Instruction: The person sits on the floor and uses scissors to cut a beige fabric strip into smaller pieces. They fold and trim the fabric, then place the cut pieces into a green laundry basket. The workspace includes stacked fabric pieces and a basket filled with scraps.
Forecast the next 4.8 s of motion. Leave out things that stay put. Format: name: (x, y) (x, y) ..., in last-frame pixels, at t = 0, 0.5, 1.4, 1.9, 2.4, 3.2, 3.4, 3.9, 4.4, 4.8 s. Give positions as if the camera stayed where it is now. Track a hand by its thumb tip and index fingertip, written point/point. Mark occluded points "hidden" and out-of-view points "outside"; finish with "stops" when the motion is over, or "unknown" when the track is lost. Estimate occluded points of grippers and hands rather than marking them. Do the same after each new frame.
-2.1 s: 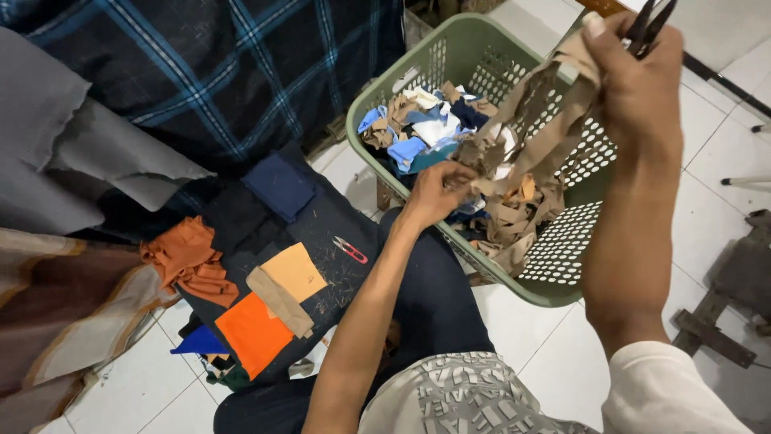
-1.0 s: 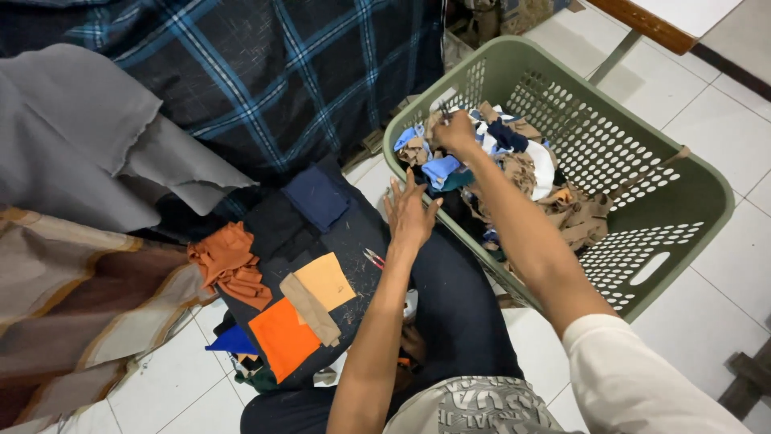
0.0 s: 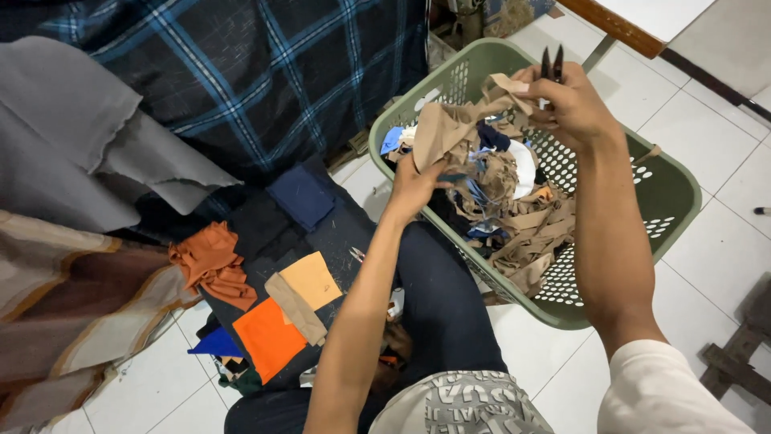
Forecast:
black thread snips: (551, 70) (540, 118) (550, 118) (505, 137) (402, 187) (335, 237) (330, 241) (325, 244) stops
beige fabric scrap: (452, 124) (448, 146) (477, 130) (426, 152) (320, 220) (277, 331) (271, 334) (252, 325) (250, 335) (260, 333)
left hand: (448, 159)/(444, 140) (428, 155)/(431, 141) (469, 190)/(459, 169) (425, 160)/(420, 140) (318, 204)/(315, 201) (308, 291)/(307, 284) (299, 297)/(302, 290) (292, 302)/(289, 300) (296, 314)/(291, 302) (299, 313)/(294, 295)
right hand: (514, 91)/(511, 100) (497, 143)/(497, 117) (500, 119)/(506, 125) (458, 135)/(461, 137) (363, 201)/(361, 187) (300, 264)/(302, 262) (295, 272)/(297, 266) (290, 276)/(294, 266) (284, 285)/(280, 278) (288, 280)/(279, 271)

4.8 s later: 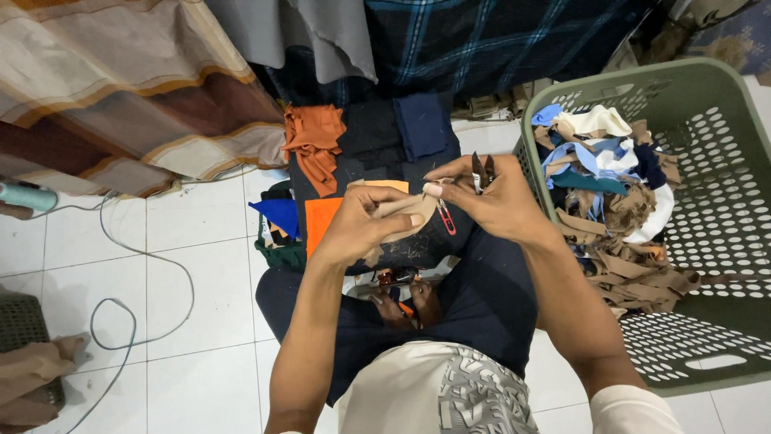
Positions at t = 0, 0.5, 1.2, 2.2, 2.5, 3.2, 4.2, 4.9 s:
black thread snips: (483, 174) (486, 161) (485, 151) (476, 173) (486, 169) (507, 163) (501, 171) (493, 167)
beige fabric scrap: (407, 213) (408, 207) (407, 200) (415, 215) (429, 211) (438, 200) (439, 186) (425, 183)
left hand: (418, 220)/(420, 202) (419, 215)/(421, 211) (415, 183)/(415, 197) (419, 199)/(395, 165) (431, 211)/(421, 153) (432, 189)/(408, 140) (424, 195)/(422, 173) (439, 205)/(401, 140)
right hand: (430, 184)/(428, 172) (434, 175)/(431, 156) (430, 163)/(435, 138) (425, 186)/(429, 179) (435, 180)/(432, 171) (448, 167)/(445, 158) (445, 184)/(435, 186) (434, 179)/(436, 176)

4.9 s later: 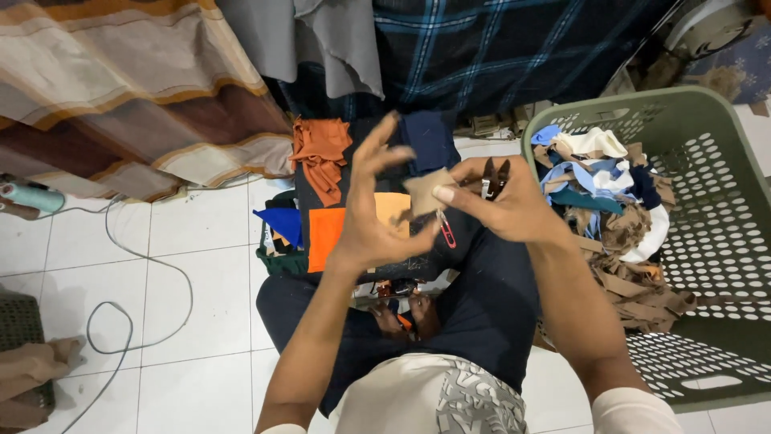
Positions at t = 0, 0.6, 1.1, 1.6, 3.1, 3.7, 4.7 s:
black thread snips: (494, 180) (493, 164) (495, 166) (501, 167) (492, 207) stops
beige fabric scrap: (429, 193) (416, 210) (417, 228) (423, 225) (417, 240) stops
left hand: (442, 214)/(409, 152) (424, 222)/(424, 190) (430, 226)/(435, 196) (440, 225)/(444, 195) (441, 236)/(437, 202) stops
right hand: (438, 189)/(440, 187) (449, 196)/(443, 189) (443, 187)/(431, 180) (447, 186)/(436, 181) (461, 210)/(453, 221) (458, 206)/(455, 228) (458, 207)/(441, 209)

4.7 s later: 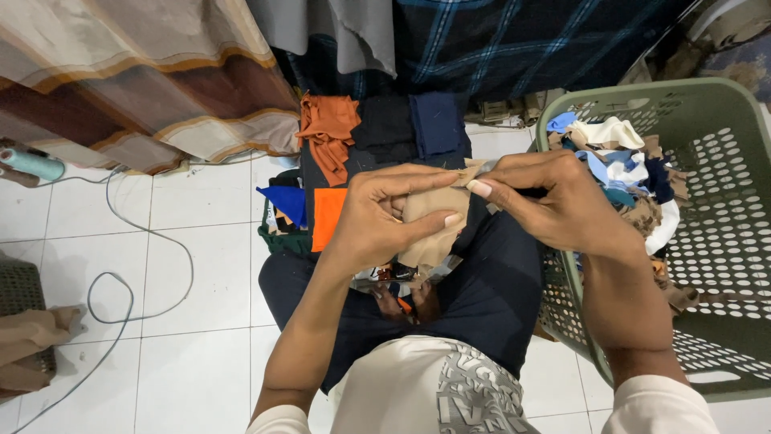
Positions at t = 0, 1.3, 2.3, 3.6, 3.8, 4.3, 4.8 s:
black thread snips: (518, 192) (508, 191) (502, 192) (497, 194) (496, 194) (497, 196) (513, 196)
right hand: (478, 187)/(460, 188) (469, 187)/(457, 201) (460, 186)/(456, 206) (448, 186)/(442, 203) (442, 182)/(440, 206) (444, 183)/(447, 212) (474, 199)/(470, 206)

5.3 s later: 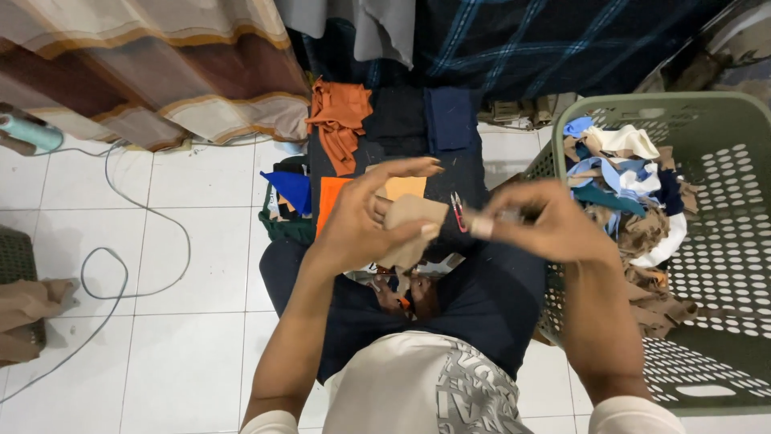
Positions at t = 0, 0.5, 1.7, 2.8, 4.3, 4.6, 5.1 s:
black thread snips: (512, 216) (462, 210) (493, 183) (474, 216) (509, 215) stops
beige fabric scrap: (413, 227) (403, 202) (425, 202) (415, 168) (437, 168) stops
left hand: (434, 227)/(432, 158) (422, 194)/(401, 148) (440, 225)/(431, 200) (417, 172)/(381, 131) (461, 221)/(455, 148) stops
right hand: (476, 223)/(473, 219) (420, 225)/(425, 216) (460, 196)/(464, 206) (471, 222)/(451, 210) (482, 213)/(463, 225) (476, 213)/(456, 217) (476, 209)/(455, 209)

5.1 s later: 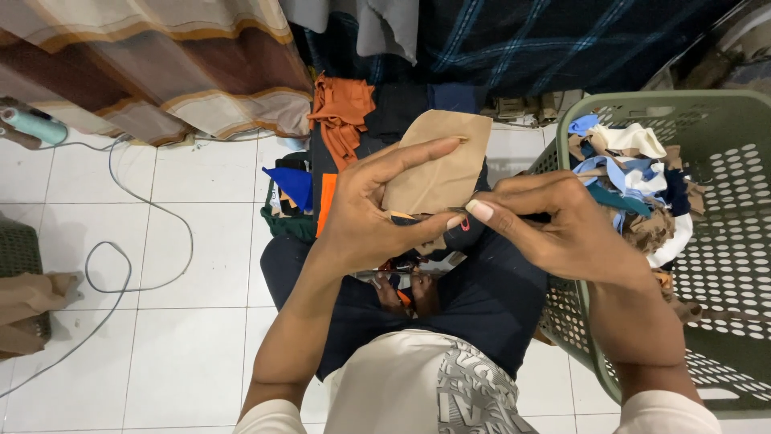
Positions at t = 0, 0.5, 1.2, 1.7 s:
right hand: (476, 210)/(455, 210) (478, 211)/(461, 216) (479, 208)/(483, 241) (476, 209)/(466, 232)

